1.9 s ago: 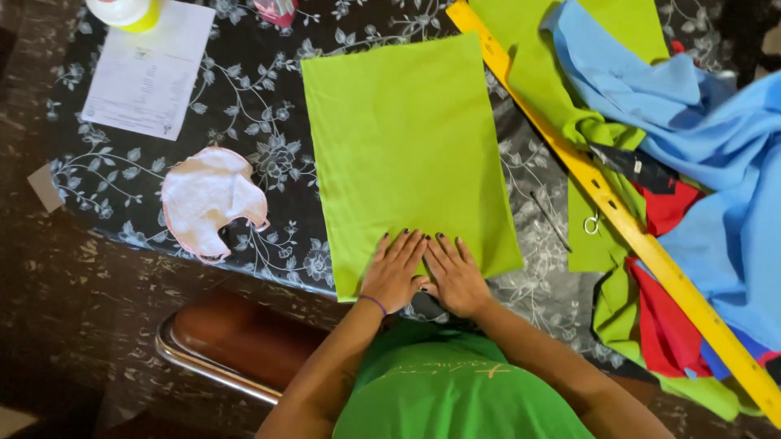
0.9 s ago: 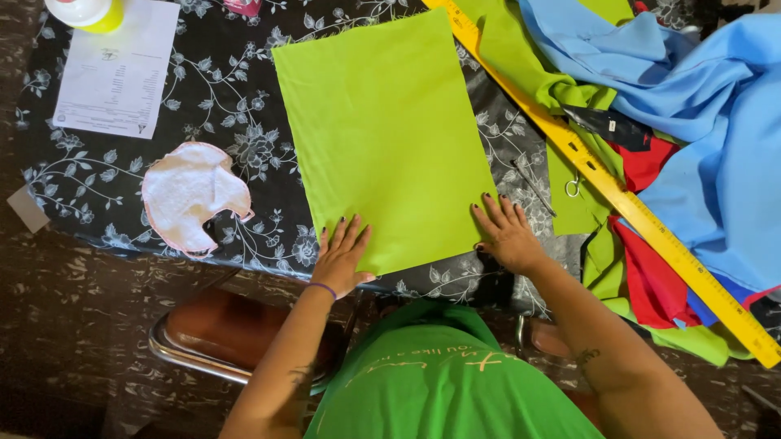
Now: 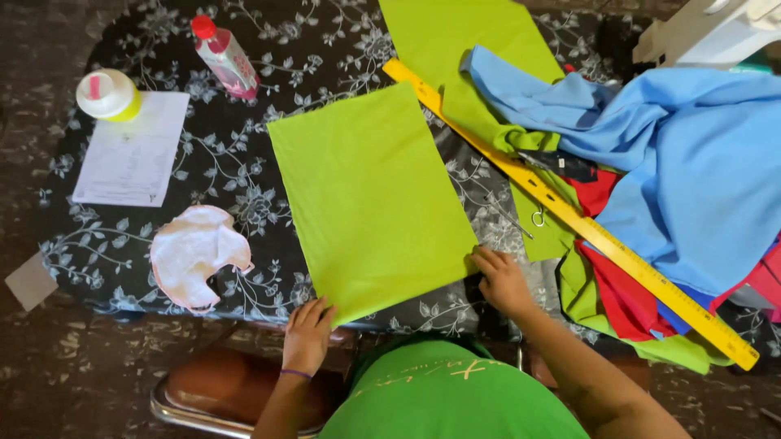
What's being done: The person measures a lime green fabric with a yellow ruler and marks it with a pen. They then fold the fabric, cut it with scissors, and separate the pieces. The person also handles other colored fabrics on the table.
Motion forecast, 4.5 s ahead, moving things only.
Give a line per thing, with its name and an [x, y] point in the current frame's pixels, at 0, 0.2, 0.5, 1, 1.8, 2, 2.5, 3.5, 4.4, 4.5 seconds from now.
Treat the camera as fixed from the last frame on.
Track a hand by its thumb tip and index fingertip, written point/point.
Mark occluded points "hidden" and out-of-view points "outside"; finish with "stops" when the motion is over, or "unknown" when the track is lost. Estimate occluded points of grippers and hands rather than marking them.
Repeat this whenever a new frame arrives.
lime green rectangular fabric: [370, 201] [371, 199] [351, 205] [398, 235] [370, 219] [365, 219] [360, 223] [456, 62] [421, 174] [422, 175]
left hand: [327, 324]/[335, 306] [320, 316]/[333, 306] [238, 244]/[240, 234] [411, 52]/[408, 56] [463, 265]/[463, 263] [455, 267]/[457, 264] [432, 240]/[429, 244] [169, 53]/[186, 35] [303, 245]/[307, 246] [304, 252]/[309, 251]
right hand: [484, 278]/[469, 253] [480, 263]/[467, 257] [461, 269]/[456, 269] [492, 281]/[490, 283] [478, 250]/[478, 246] [460, 263]/[472, 248] [465, 254]/[472, 256] [723, 25]/outside [571, 217]/[563, 205] [576, 221]/[572, 210]

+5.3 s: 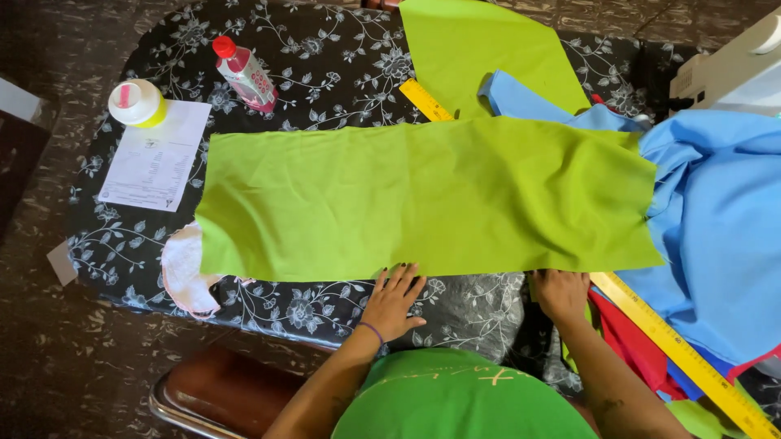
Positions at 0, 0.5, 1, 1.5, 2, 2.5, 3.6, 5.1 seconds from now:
metal scissors: hidden hidden [559, 279] [539, 272] [502, 339] [431, 329] [439, 165] [423, 325]
left hand: [424, 320]/[423, 277] [420, 325]/[419, 283] [409, 323]/[403, 285] [411, 308]/[402, 295] [439, 328]/[442, 321] [435, 317]/[436, 332] [389, 203]/[373, 171] [403, 307]/[400, 282]
right hand: [534, 272]/[548, 266] [526, 284]/[529, 271] [542, 285]/[544, 279] [543, 288]/[555, 287] [512, 370]/[502, 358] [440, 343]/[440, 342] [434, 188]/[451, 162] [421, 347]/[413, 338]

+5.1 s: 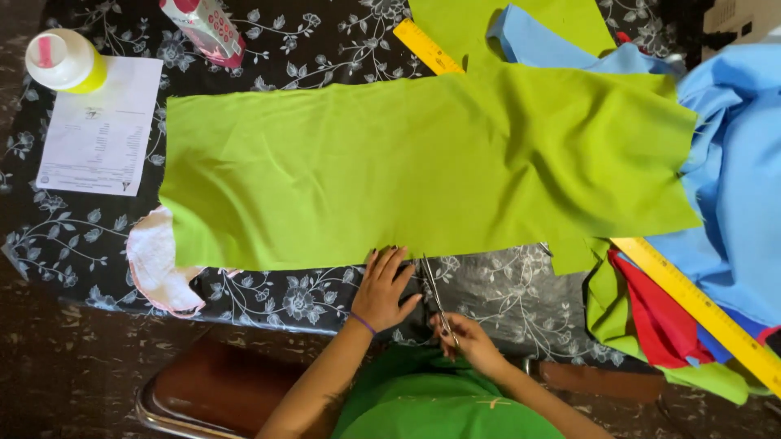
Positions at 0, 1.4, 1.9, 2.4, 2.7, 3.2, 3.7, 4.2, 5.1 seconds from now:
metal scissors: [439, 307] [427, 281] [426, 280] [426, 256] [426, 252] [426, 254] [426, 230] [423, 229] [420, 202]
left hand: [421, 293]/[415, 265] [415, 295]/[412, 257] [415, 295]/[411, 256] [413, 293]/[411, 255] [413, 292]/[410, 258] [414, 292]/[411, 255] stops
right hand: [441, 334]/[432, 324] [421, 304]/[420, 304] [422, 302]/[421, 305] [422, 277]/[418, 279] [420, 275]/[419, 277] [417, 275]/[417, 278] [422, 252]/[422, 263] [416, 250]/[417, 260] [415, 221]/[421, 233]

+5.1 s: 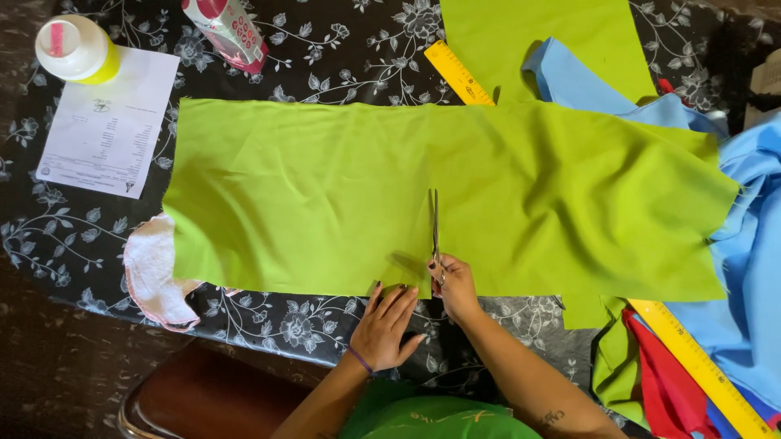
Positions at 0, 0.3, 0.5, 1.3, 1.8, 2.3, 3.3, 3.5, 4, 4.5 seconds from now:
lime green rectangular fabric: [427, 199] [428, 198] [426, 197] [422, 196] [422, 193] [418, 195] [410, 194] [408, 192] [407, 194] [403, 197]
metal scissors: [436, 241] [435, 241] [436, 239] [435, 212] [435, 210] [433, 186] [430, 162] [430, 161] [429, 153] [428, 142]
right hand: [429, 261]/[434, 274] [426, 260]/[438, 275] [424, 260]/[436, 274] [425, 228]/[438, 246] [422, 228]/[432, 243] [422, 201]/[440, 221] [421, 179]/[435, 197] [421, 179]/[440, 197] [419, 170]/[432, 186] [419, 154]/[442, 174]

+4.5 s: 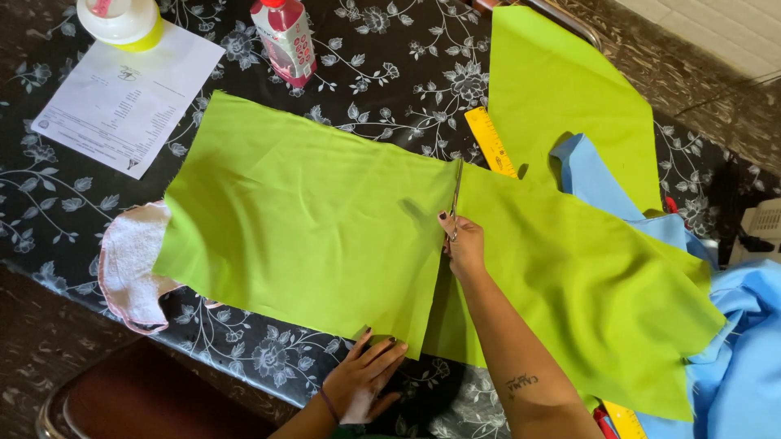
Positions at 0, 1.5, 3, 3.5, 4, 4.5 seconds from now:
lime green rectangular fabric: [421, 254] [443, 289] [499, 294] [603, 419] outside outside
metal scissors: [455, 205] [482, 428] outside stops
left hand: [402, 397]/[406, 355] [432, 412]/[435, 361] [500, 316]/[541, 297] outside outside outside
right hand: [441, 212]/[458, 236] outside/[500, 436] [602, 411]/[598, 409] outside outside outside

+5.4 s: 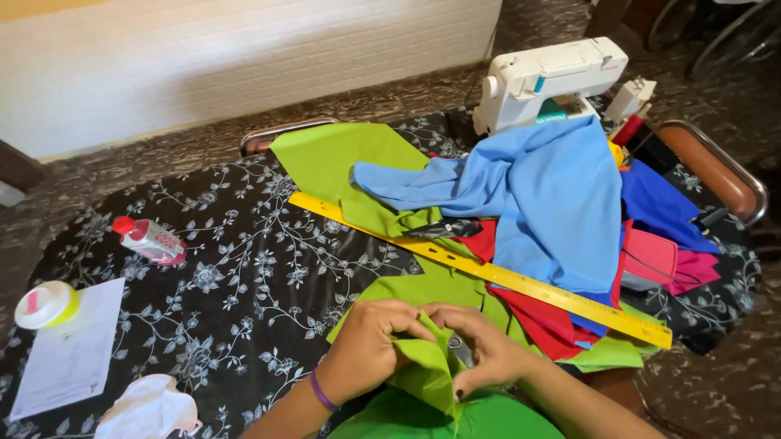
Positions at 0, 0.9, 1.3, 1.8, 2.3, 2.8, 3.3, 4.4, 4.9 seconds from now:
lime green rectangular fabric: [421, 348] [396, 319] [367, 290] [345, 246] [310, 273] [317, 285] [305, 291] [311, 300] [311, 300]
crumpled lime green fabric scrap: [415, 222] [415, 222] [415, 222] [415, 222] [415, 222] [415, 222] [415, 222] [415, 222] [393, 208]
left hand: [426, 342]/[435, 340] [401, 289]/[396, 276] [341, 243]/[331, 226] [237, 211]/[222, 203] [144, 303]/[85, 246] [157, 221]/[146, 215] [214, 288]/[208, 288] [316, 356]/[307, 333] [334, 332]/[328, 318]
right hand: [456, 388]/[425, 341] [418, 351]/[426, 321] [431, 310]/[436, 307] [474, 220]/[476, 212] [513, 235]/[521, 228] [394, 151]/[386, 143] [346, 213]/[339, 211] [450, 241]/[454, 237] [424, 235]/[424, 235]

